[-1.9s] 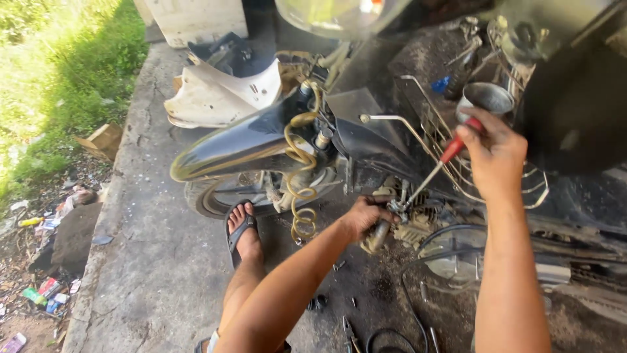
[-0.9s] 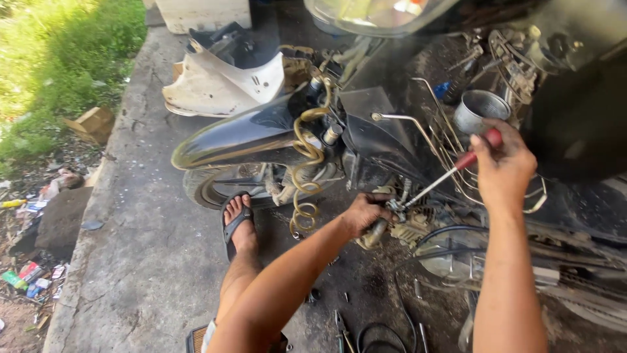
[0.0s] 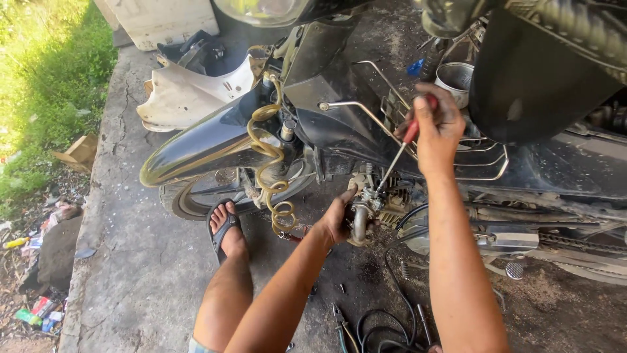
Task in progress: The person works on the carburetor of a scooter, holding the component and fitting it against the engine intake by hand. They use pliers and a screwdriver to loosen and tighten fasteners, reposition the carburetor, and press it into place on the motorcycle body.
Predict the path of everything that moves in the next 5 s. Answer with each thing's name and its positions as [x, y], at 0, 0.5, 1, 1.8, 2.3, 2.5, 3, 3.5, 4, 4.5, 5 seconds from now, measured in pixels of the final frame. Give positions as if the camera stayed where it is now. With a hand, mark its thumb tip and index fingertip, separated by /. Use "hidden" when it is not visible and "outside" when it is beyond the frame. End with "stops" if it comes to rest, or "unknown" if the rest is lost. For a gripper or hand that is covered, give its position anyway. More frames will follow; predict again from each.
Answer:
red-handled screwdriver: [405, 144] [410, 143] [396, 147] [393, 149] [397, 152] [394, 150] [416, 185] [404, 209] [396, 226] [383, 226] [378, 240]
left hand: [356, 185]/[375, 204] [356, 196]/[371, 209] [358, 197]/[371, 210] [357, 200]/[370, 212] [355, 194]/[368, 205] [356, 187]/[367, 206] [357, 187]/[369, 208] [352, 199]/[364, 206] [348, 203]/[344, 202] [335, 193]/[343, 198] [336, 184]/[345, 190]
right hand: [419, 96]/[416, 89] [427, 92]/[421, 100] [417, 89]/[412, 93] [417, 93]/[415, 92] [433, 96]/[433, 98] [434, 102]/[429, 112] [405, 133]/[401, 142] [373, 179]/[377, 172] [372, 183]/[373, 177] [363, 174]/[364, 173] [371, 182]/[372, 185]

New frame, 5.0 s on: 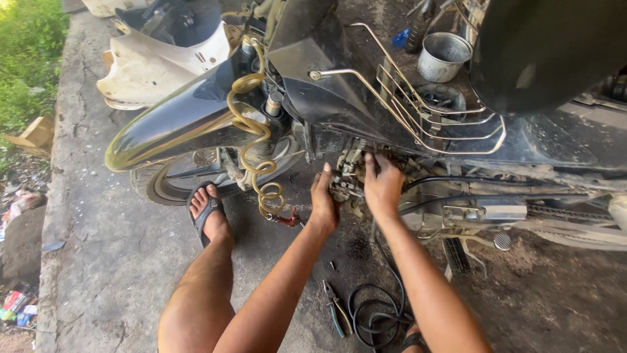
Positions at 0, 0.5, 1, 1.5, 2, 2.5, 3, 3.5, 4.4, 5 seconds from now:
red-handled screwdriver: [374, 224] [354, 258] [340, 283] stops
metal carburetor with curved intake pipe: [349, 180] [353, 181] [348, 184] [349, 183] [349, 183] [356, 179] [358, 180] [362, 182] [345, 180] [344, 176]
gray rubber hose: hidden [376, 166] [376, 166] [376, 166] [376, 166] [393, 186] [393, 189] [394, 189] hidden hidden
left hand: [327, 168]/[335, 173] [350, 174]/[343, 173] [340, 172]/[338, 178] [336, 173]/[338, 177] [338, 172]/[333, 178] [342, 169]/[348, 174] [343, 165]/[347, 171] [350, 171]/[352, 172] [344, 184]/[345, 176] [345, 183]/[329, 175]
right hand: [362, 164]/[363, 166] [332, 252]/[332, 263] [386, 189]/[383, 187] [390, 179]/[385, 180] [389, 182]/[383, 185] [375, 202]/[373, 206] [371, 201]/[373, 197] [379, 201]/[382, 196] [367, 150]/[370, 142] [359, 150]/[367, 154]

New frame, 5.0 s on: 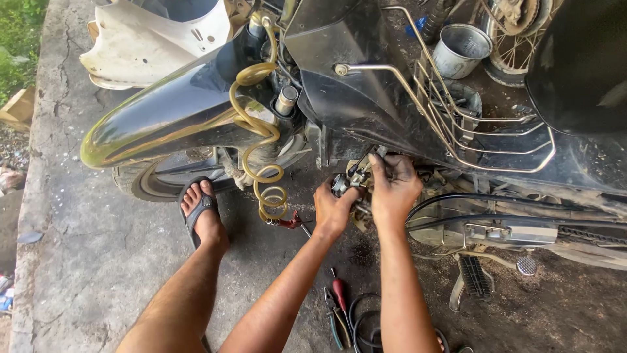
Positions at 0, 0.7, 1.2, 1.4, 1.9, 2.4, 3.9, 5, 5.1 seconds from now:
left hand: [355, 191]/[336, 180] [355, 193]/[348, 184] [352, 196]/[344, 183] [353, 198]/[347, 187] [351, 202]/[341, 199] [352, 204]/[347, 196] [357, 201]/[340, 192] [357, 204]/[351, 200] [357, 204]/[351, 201]
right hand: [377, 157]/[385, 162] [386, 153]/[394, 145] [385, 165]/[390, 164] [398, 156]/[391, 154] [378, 165]/[387, 168] [366, 172]/[373, 176] [367, 175]/[372, 170] [385, 165]/[381, 156] [378, 170]/[375, 161]

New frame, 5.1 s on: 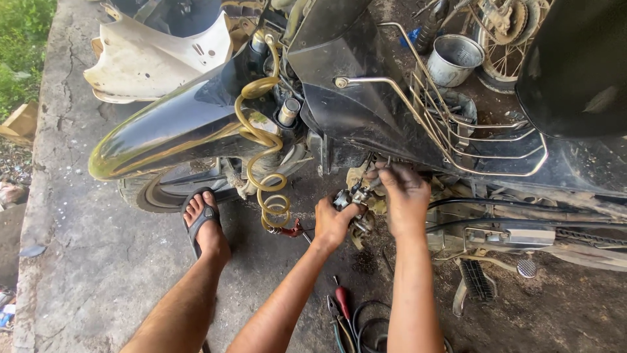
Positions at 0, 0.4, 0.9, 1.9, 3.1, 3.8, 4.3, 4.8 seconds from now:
metal carburetor with curved intake pipe: [355, 199] [354, 198] [356, 201] [363, 196] [364, 194] [371, 193] [376, 191] [375, 185]
gray rubber hose: [376, 179] [378, 176] [380, 179] [414, 188] [411, 201] stops
left hand: [358, 208]/[352, 205] [358, 206]/[336, 193] [361, 211]/[350, 203] [357, 202]/[362, 184] [353, 192]/[360, 177] [368, 193]/[352, 175] [377, 186]/[361, 181] [375, 182]/[360, 176]
right hand: [379, 174]/[376, 166] [384, 171]/[389, 170] [365, 184]/[368, 176] [389, 188]/[391, 193] [389, 216]/[383, 213] [394, 212]/[400, 205] [397, 215]/[397, 211] [393, 207]/[398, 197]

